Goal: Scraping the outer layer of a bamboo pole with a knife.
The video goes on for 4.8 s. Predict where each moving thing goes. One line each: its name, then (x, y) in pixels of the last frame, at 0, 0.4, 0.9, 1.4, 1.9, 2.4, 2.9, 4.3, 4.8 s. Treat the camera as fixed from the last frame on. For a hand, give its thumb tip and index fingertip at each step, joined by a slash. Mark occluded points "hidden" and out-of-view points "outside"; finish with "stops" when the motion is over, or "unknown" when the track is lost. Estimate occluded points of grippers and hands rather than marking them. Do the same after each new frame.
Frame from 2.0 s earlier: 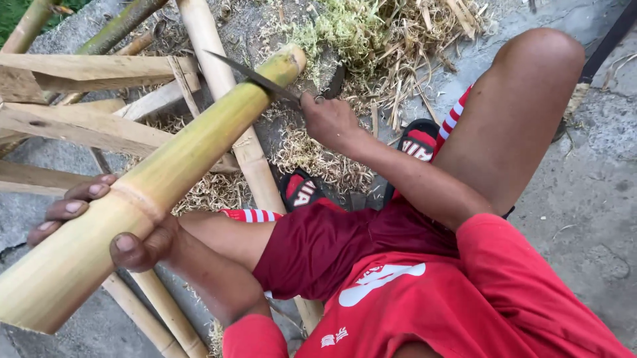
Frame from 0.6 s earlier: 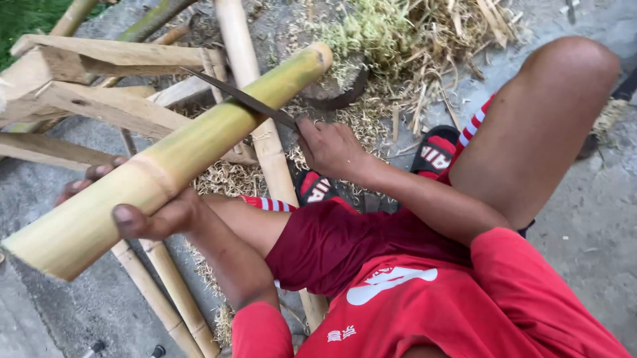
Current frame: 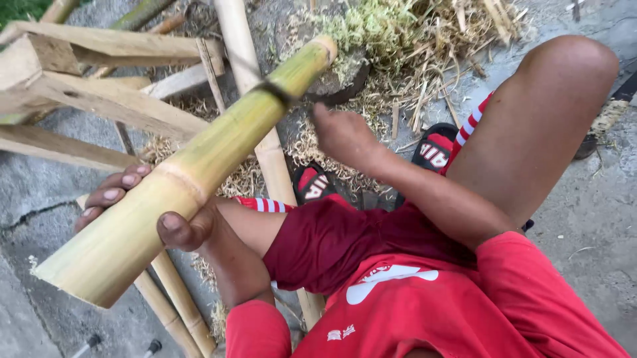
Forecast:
yellow-green bamboo section: (204, 162) (205, 152) (196, 155) (186, 155) (185, 155) (193, 150) (190, 157) (193, 152) (174, 143)
long dark-bladed knife: (279, 92) (213, 163) (231, 147) (264, 100) (275, 84) (285, 81) (270, 101) (290, 71) (351, 68)
left hand: (166, 211)/(82, 210) (160, 209)/(75, 207) (142, 215)/(56, 207) (135, 213)/(52, 206) (125, 207)/(47, 201) (130, 199)/(52, 197) (128, 212)/(54, 202) (130, 200)/(59, 196) (96, 196)/(54, 182)
right hand: (320, 126)/(322, 121) (294, 173)/(294, 163) (298, 164)/(299, 155) (313, 130)/(313, 118) (325, 105)/(325, 87) (328, 106)/(329, 97) (300, 124)/(305, 116) (328, 96)/(330, 95) (358, 88)/(359, 90)

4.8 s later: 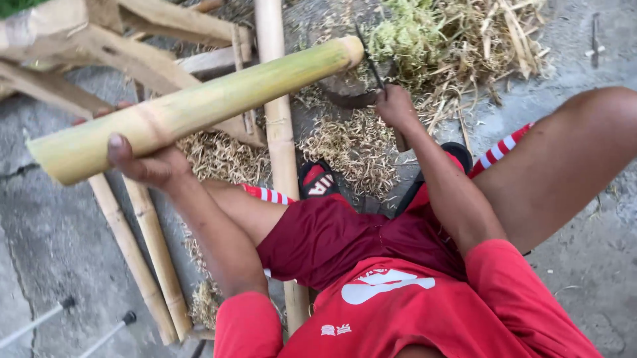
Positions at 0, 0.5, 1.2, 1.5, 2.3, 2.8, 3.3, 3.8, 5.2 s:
yellow-green bamboo section: (199, 106) (217, 125) (237, 119) (236, 120) (250, 118) (255, 118) (256, 125) (247, 116) (243, 121)
long dark-bladed knife: (375, 72) (329, 71) (268, 114) (232, 137) (230, 148) (282, 105) (299, 89) (293, 87) (227, 136)
left hand: (115, 141)/(73, 122) (155, 158)/(88, 146) (189, 154)/(105, 158) (196, 150)/(125, 144) (220, 190)/(139, 169) (231, 192)/(133, 174) (226, 196)/(136, 172) (210, 189)/(148, 154) (204, 191)/(136, 175)
right hand: (379, 92)/(379, 95) (355, 105)/(352, 81) (322, 146)/(315, 122) (305, 167)/(294, 142) (316, 172)/(309, 144) (324, 153)/(319, 135) (333, 141)/(332, 127) (328, 136)/(329, 126) (299, 170)/(292, 142)

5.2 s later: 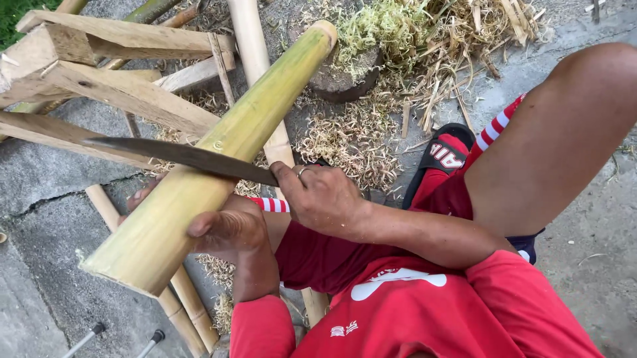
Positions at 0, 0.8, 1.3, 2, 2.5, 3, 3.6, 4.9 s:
yellow-green bamboo section: (227, 147) (224, 149) (221, 152) (224, 155) (215, 148) (206, 151) (204, 158) (198, 149)
long dark-bladed knife: (214, 162) (227, 161) (253, 133) (266, 123) (306, 79) (326, 61) (292, 97) (321, 64)
left hand: (194, 228)/(129, 216) (187, 219)/(142, 206) (177, 196)/(111, 203) (175, 205)/(102, 206) (164, 204)/(91, 202) (148, 209)/(77, 201) (137, 206)/(69, 199) (131, 208)/(62, 202)
right hand: (293, 185)/(281, 158) (297, 178)/(288, 156) (306, 154)/(300, 138) (318, 146)/(315, 134) (333, 111)/(333, 105) (348, 97)/(352, 94) (335, 118)/(332, 108) (346, 101)/(345, 98)

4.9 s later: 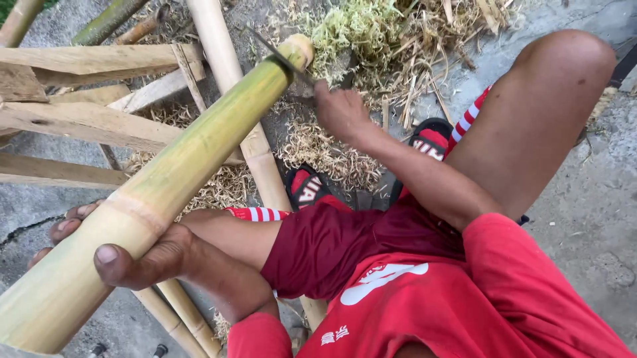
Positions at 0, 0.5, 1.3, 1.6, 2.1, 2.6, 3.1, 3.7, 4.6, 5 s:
long dark-bladed knife: (293, 69) (282, 83) (275, 82) (317, 66) (306, 72) (308, 64) (302, 62) (270, 91) (247, 108) (255, 107)
left hand: (100, 256)/(27, 255) (92, 248)/(25, 248) (92, 244)/(24, 243) (93, 247)/(23, 244) (93, 251)/(25, 256) (89, 252)/(23, 248) (86, 248)/(22, 249) (92, 243)/(26, 247) (88, 238)/(33, 236) (83, 239)/(27, 240)
right hand: (323, 104)/(322, 101) (319, 104)/(319, 100) (319, 105)/(315, 89) (342, 99)/(340, 91) (330, 106)/(328, 98) (332, 101)/(329, 97) (330, 98)/(328, 92) (320, 112)/(314, 100) (302, 131)/(298, 123) (309, 125)/(304, 117)

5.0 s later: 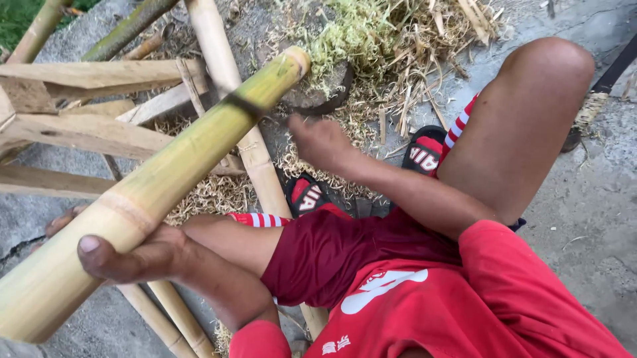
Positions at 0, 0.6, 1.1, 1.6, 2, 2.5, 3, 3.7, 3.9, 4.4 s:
long dark-bladed knife: (254, 109) (303, 72) (321, 65) (293, 78) (289, 77) (276, 91) (254, 98) (260, 102) (302, 71) (318, 67)
left hand: (84, 236)/(31, 239) (83, 238)/(24, 250) (86, 234)/(27, 244) (88, 235)/(27, 243) (91, 234)/(27, 243) (84, 234)/(39, 230) (81, 230)/(46, 218) (81, 234)/(44, 222) (83, 233)/(45, 224) (75, 234)/(45, 215)
right hand: (306, 126)/(302, 119) (326, 101)/(322, 93) (340, 95)/(338, 89) (316, 110)/(322, 106) (319, 105)/(324, 103) (313, 113)/(311, 107) (310, 116)/(305, 105) (310, 116)/(308, 110) (327, 100)/(326, 95) (340, 101)/(342, 97)

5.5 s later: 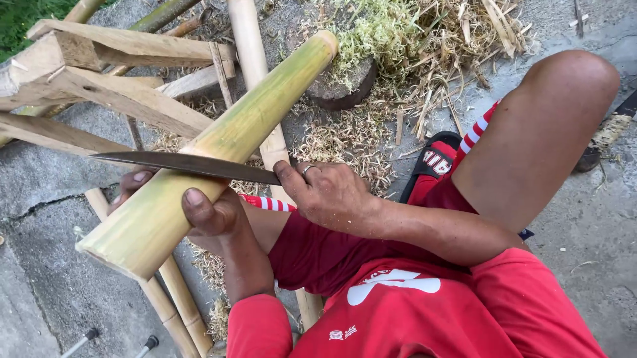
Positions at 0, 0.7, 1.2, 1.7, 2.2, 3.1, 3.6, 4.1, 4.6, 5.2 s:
yellow-green bamboo section: (224, 147) (233, 132) (230, 101) (230, 98) (238, 111) (244, 104) (241, 109) (243, 106) (239, 103) (238, 116)
long dark-bladed knife: (219, 168) (241, 149) (224, 144) (277, 98) (275, 134) (255, 139) (238, 169) (238, 164) (253, 144) (277, 119)
left hand: (189, 190)/(116, 192) (215, 199)/(124, 182) (204, 171)/(129, 179) (208, 170)/(139, 180) (221, 178)/(168, 187) (226, 178)/(170, 183) (227, 175)/(166, 181) (234, 171)/(173, 176) (226, 173)/(165, 175) (221, 178)/(153, 182)
right hand: (300, 186)/(284, 161) (303, 182)/(299, 153) (302, 160)/(289, 134) (317, 138)/(309, 120) (326, 150)/(314, 131) (318, 153)/(307, 134) (307, 160)/(295, 142) (306, 156)/(297, 138) (315, 143)/(306, 127) (318, 138)/(318, 126)

